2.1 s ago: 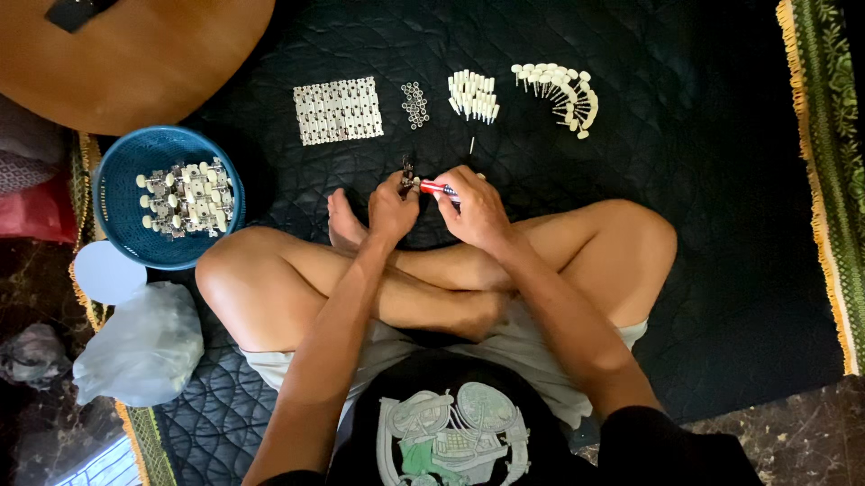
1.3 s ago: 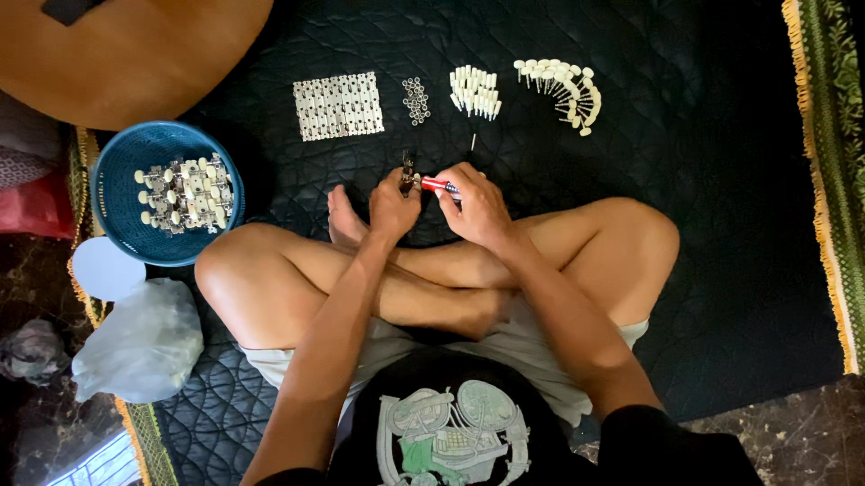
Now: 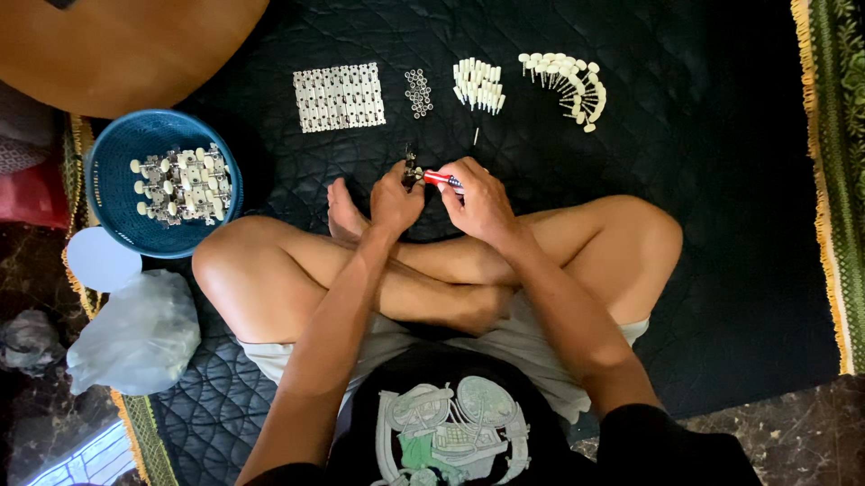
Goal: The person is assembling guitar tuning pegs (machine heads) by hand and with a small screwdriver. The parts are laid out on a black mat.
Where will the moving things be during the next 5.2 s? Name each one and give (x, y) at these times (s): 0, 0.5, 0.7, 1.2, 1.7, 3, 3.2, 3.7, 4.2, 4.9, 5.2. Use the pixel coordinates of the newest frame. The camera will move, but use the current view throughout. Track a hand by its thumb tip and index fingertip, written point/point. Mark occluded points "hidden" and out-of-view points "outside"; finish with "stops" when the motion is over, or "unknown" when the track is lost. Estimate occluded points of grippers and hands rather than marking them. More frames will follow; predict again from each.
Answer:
right hand: (442, 188)/(439, 175) (446, 179)/(445, 170) (441, 188)/(439, 180) (446, 182)/(447, 165) (442, 183)/(449, 166) (449, 179)/(452, 161) (446, 176)/(453, 164) (449, 181)/(452, 168) (452, 175)/(453, 169) stops

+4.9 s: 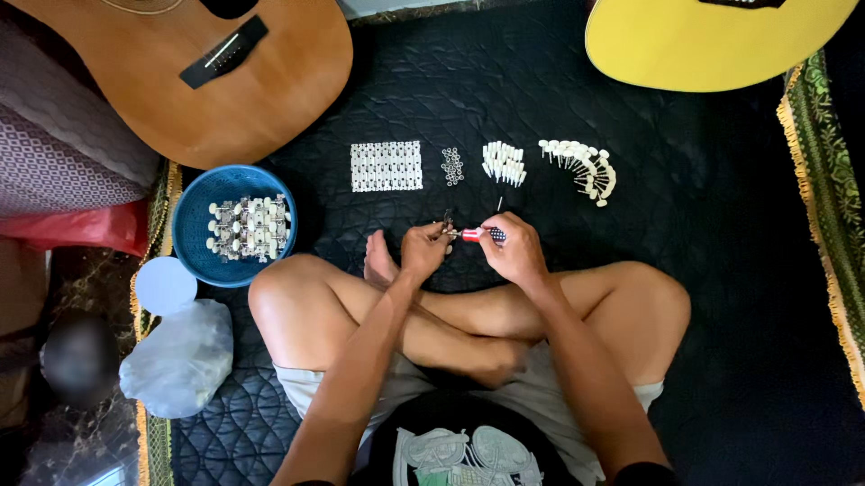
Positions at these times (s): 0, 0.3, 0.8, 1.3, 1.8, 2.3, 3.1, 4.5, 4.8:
screwdriver with flag-pattern handle: (477, 235) (478, 234) (496, 223) (482, 237) hidden hidden (490, 247) stops
metal tuner plate assembly: (447, 229) (445, 228) (445, 227) (449, 228) (459, 238) (461, 242) (445, 222) (451, 218) (449, 216)
small metal pin: hidden hidden hidden hidden hidden hidden hidden (482, 206) (501, 195)
left hand: (450, 235)/(452, 223) (448, 236)/(449, 224) (454, 230)/(451, 222) (458, 231)/(456, 223) (466, 244)/(465, 234) (467, 252)/(468, 239) (456, 229)/(451, 220) (460, 225)/(462, 219) (459, 224)/(460, 218)
right hand: (483, 232)/(483, 229) (484, 231)/(485, 227) (503, 219)/(502, 219) (479, 251)/(489, 241) (469, 238)/(462, 233) (463, 246)/(455, 239) (471, 188)/(467, 185) (479, 197)/(480, 191) (504, 194)/(504, 181)

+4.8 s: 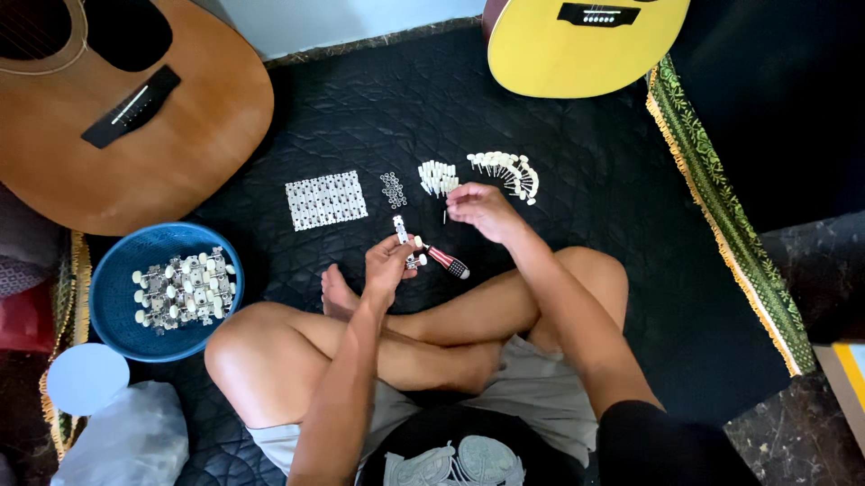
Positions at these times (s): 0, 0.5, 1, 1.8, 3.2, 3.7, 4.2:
tuning key with cream button: (418, 242) (416, 243) (421, 242) (421, 243) (530, 194) (523, 189) hidden
right hand: (450, 208)/(448, 196) (456, 216)/(454, 209) (450, 214)/(449, 211) (452, 214)/(452, 209) (524, 187)/(522, 186) (522, 194)/(522, 190) (512, 188)/(515, 187)

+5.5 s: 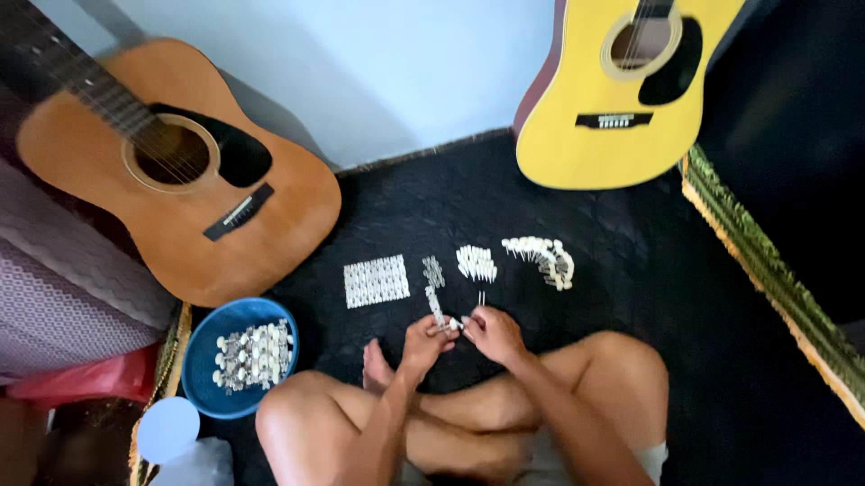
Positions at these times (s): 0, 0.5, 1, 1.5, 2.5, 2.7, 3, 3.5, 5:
screwdriver with flag-pattern handle: hidden (470, 337) (467, 329) (464, 348) (454, 359) stops
metal tuner plate assembly: (437, 311) (421, 308) (413, 311) (420, 310) (427, 323) stops
left hand: (451, 332)/(452, 319) (435, 326)/(436, 317) (427, 325)/(425, 312) (434, 330)/(431, 316) (437, 334)/(436, 318) (437, 334)/(436, 319) (434, 336)/(435, 321) stops
right hand: (464, 322)/(467, 322) (475, 359)/(478, 333) (470, 344)/(477, 335) (463, 358)/(466, 349) (460, 351)/(455, 358) (463, 351)/(448, 365) (458, 354)/(442, 368) (452, 364)/(454, 346) (465, 361)/(471, 357)

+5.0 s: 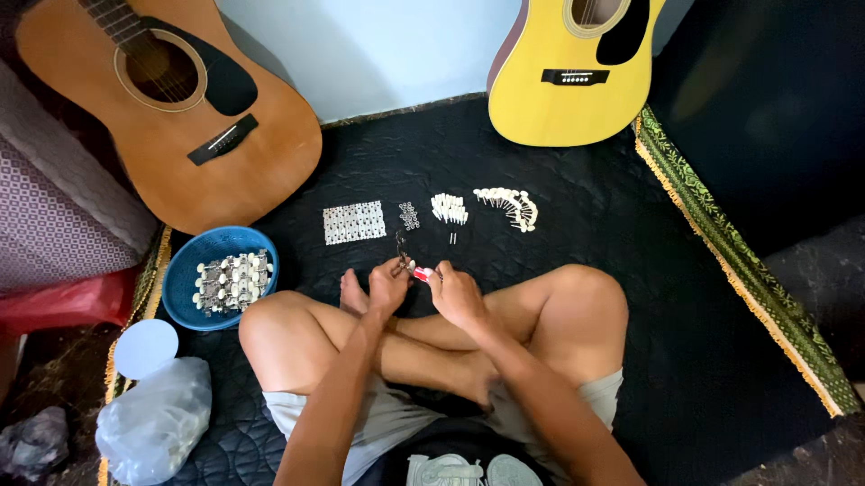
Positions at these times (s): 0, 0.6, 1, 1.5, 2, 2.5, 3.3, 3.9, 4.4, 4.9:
right hand: (432, 275)/(438, 274) (423, 286)/(423, 268) (426, 289)/(424, 272) (424, 284)/(428, 263) (419, 288)/(423, 268) (422, 281)/(425, 265) (425, 281)/(429, 262) stops

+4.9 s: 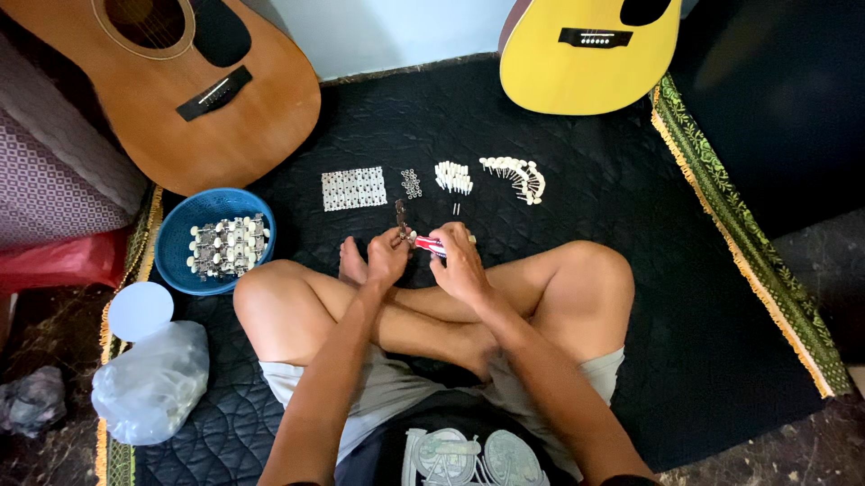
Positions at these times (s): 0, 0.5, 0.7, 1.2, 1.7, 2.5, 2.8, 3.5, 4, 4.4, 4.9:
screwdriver with flag-pattern handle: (428, 244) (431, 246) (427, 247) (430, 246) (430, 246) (440, 274) (440, 274) hidden hidden hidden hidden
metal tuner plate assembly: (403, 224) (404, 225) (403, 224) (406, 226) (404, 227) (415, 228) (417, 228) (424, 234) (431, 236) (438, 237) (438, 236)
left hand: (409, 240)/(411, 229) (405, 238)/(409, 226) (406, 238)/(408, 225) (406, 239)/(410, 227) (410, 242)/(410, 230) (429, 247)/(430, 239) (433, 249)/(433, 242) (432, 260)/(435, 249) (439, 268)/(442, 256) stops
right hand: (432, 257)/(429, 239) (435, 257)/(435, 239) (430, 252)/(436, 245) (438, 259)/(428, 248) (439, 258)/(428, 247) (442, 253)/(443, 252) (437, 236)/(434, 233) (431, 252)/(423, 250) (432, 257)/(431, 254) stops

